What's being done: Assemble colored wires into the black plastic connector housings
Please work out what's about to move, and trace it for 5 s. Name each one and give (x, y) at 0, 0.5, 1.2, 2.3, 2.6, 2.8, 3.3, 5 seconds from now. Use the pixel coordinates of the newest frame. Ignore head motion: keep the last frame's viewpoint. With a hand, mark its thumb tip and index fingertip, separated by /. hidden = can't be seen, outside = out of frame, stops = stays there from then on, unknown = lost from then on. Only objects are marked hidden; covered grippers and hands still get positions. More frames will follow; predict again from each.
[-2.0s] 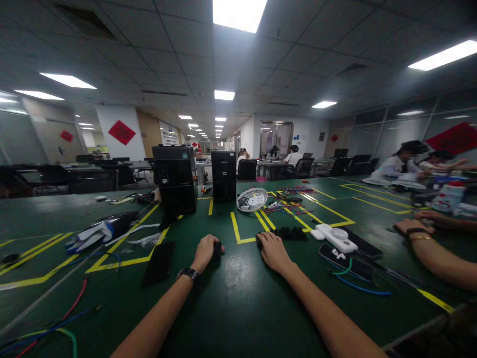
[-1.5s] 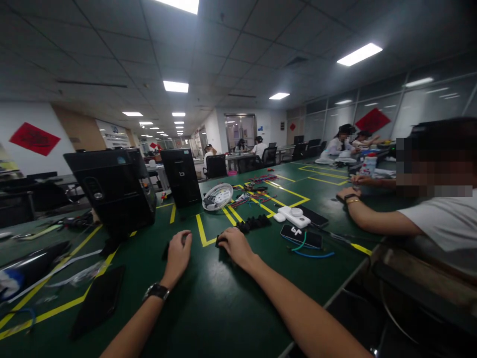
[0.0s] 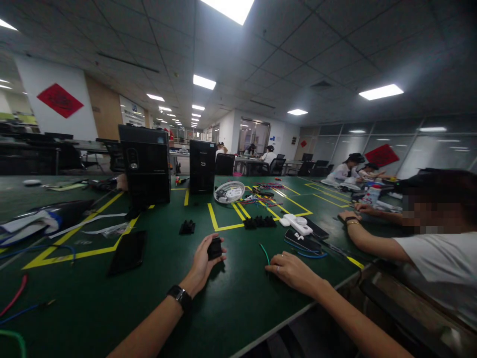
black connector housing: (215, 249) (209, 245) (195, 233) (200, 234) (201, 235) (202, 238) (206, 235) (205, 246)
thin green wire: (265, 254) (250, 245) hidden hidden hidden hidden hidden (105, 263)
left hand: (214, 237)/(218, 235) (207, 233)/(213, 231) (193, 226)/(202, 221) (198, 228)/(206, 222) (200, 230)/(208, 223) (200, 227)/(211, 226) (202, 227)/(212, 225) (204, 232)/(211, 234)
right hand: (275, 271)/(265, 271) (252, 244)/(251, 245) (208, 238)/(207, 248) (213, 239)/(214, 247) (210, 240)/(215, 249) (209, 243)/(213, 252) (209, 241)/(210, 256) (117, 235)/(116, 246)

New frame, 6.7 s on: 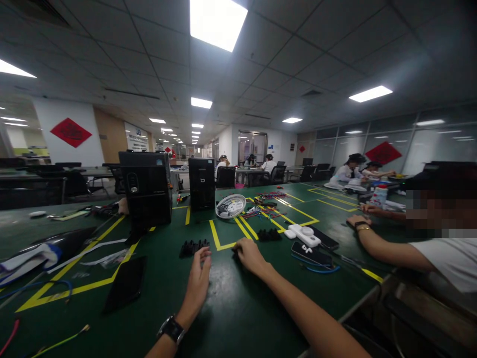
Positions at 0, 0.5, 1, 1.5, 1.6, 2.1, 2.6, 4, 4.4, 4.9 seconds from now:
black connector housing: (237, 252) (206, 269) (208, 274) (193, 266) (192, 266) (191, 265) (192, 264) (205, 265) (199, 265) (194, 269)
left hand: (210, 257)/(209, 250) (202, 256)/(208, 251) (209, 259)/(216, 254) (189, 257)/(200, 247) (188, 256)/(198, 247) (189, 252)/(196, 247) (189, 251)/(197, 246) (202, 255)/(210, 251) (196, 255)/(205, 254) (183, 256)/(190, 255)
right hand: (239, 249)/(233, 249) (268, 265)/(260, 262) (299, 277)/(298, 279) (203, 268)/(202, 281) (202, 266)/(204, 281) (201, 270)/(205, 287) (204, 268)/(208, 285) (206, 268)/(210, 290) (206, 271)/(209, 292) (188, 256)/(185, 275)

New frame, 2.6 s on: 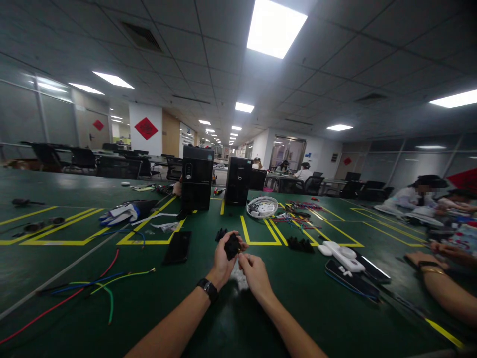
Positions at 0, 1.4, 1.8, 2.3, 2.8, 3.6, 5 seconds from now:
black connector housing: (232, 247) (242, 251) (236, 250) (231, 253) (233, 255) (247, 238) (246, 238)
black connector housing: (294, 243) (294, 243) (294, 243) (294, 243) (294, 243) (294, 243) (250, 271)
left hand: (231, 236)/(236, 234) (241, 241)/(247, 240) (235, 241)/(241, 242) (224, 238)/(229, 240) (230, 241)/(236, 240) (240, 245)/(241, 245) (250, 251)/(254, 251)
right hand: (241, 254)/(242, 270) (241, 255)/(242, 275) (241, 258)/(241, 276) (232, 238)/(227, 254) (221, 249)/(220, 236) (246, 241)/(245, 231) (337, 283)/(334, 277)

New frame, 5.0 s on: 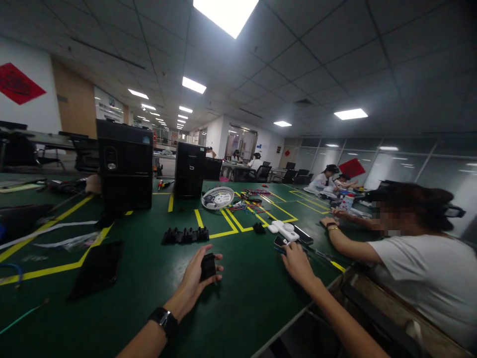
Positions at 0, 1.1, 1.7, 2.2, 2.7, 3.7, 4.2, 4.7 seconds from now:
black connector housing: (209, 266) (197, 257) (190, 253) (192, 253) (196, 252) (177, 244) (186, 251) (195, 257)
left hand: (207, 248)/(212, 246) (194, 243)/(198, 240) (183, 241)/(191, 235) (188, 241)/(198, 235) (194, 242)/(201, 240) (174, 234)/(180, 229) unknown
right hand: (283, 255)/(281, 251) (233, 259)/(232, 262) (196, 255)/(198, 266) (197, 256)/(198, 272) (197, 255)/(200, 273) (188, 250)/(186, 264) (140, 233)/(130, 251) (185, 275)/(178, 251)

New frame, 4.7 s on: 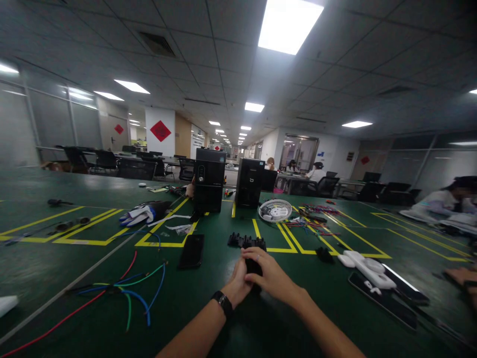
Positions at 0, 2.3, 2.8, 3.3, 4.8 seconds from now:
black connector housing: (253, 266) (276, 246) stops
black connector housing: (325, 255) (325, 255) (325, 255) (324, 252) (221, 255)
thick blue wire: (140, 298) (177, 323) hidden hidden hidden
thin blue wire: (160, 286) (222, 278) hidden hidden hidden
bunch of colored wires: (112, 286) (155, 303) (320, 307) (355, 318) (347, 319)
left hand: (247, 248)/(256, 251) (117, 338)/(159, 307) (328, 314)/(338, 312) (346, 323)/(340, 302) (215, 241)/(227, 239)
right hand: (248, 280)/(243, 256) (167, 302)/(166, 297) (314, 290)/(315, 292) (321, 255)/(327, 247) (232, 254)/(234, 259)

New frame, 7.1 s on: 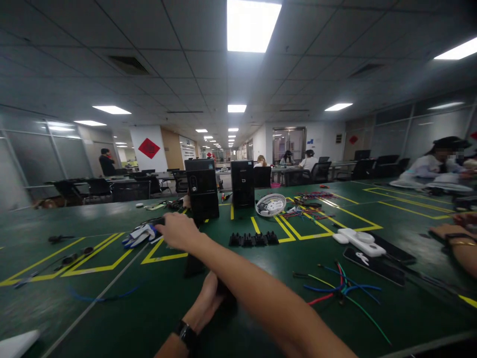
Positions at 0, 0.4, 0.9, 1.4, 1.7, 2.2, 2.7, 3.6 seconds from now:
black connector housing: (235, 240) (235, 240) (235, 240) (235, 240) (263, 240) (261, 246) (252, 261) (254, 265)
black connector housing: hidden (238, 271) (289, 239) (313, 235) stops
dark blue wire with terminal: (97, 298) (135, 280) stops
bunch of colored wires: (341, 290) (341, 290) (341, 290) (341, 290) (341, 290) (344, 289) (331, 292) (339, 293)
right hand: (152, 229)/(163, 224) (241, 286)/(231, 262) (292, 243)/(284, 236) (321, 255)/(314, 249) (351, 273)/(340, 270) (348, 292)/(338, 289) (309, 279)/(304, 273) (371, 283)/(369, 286)

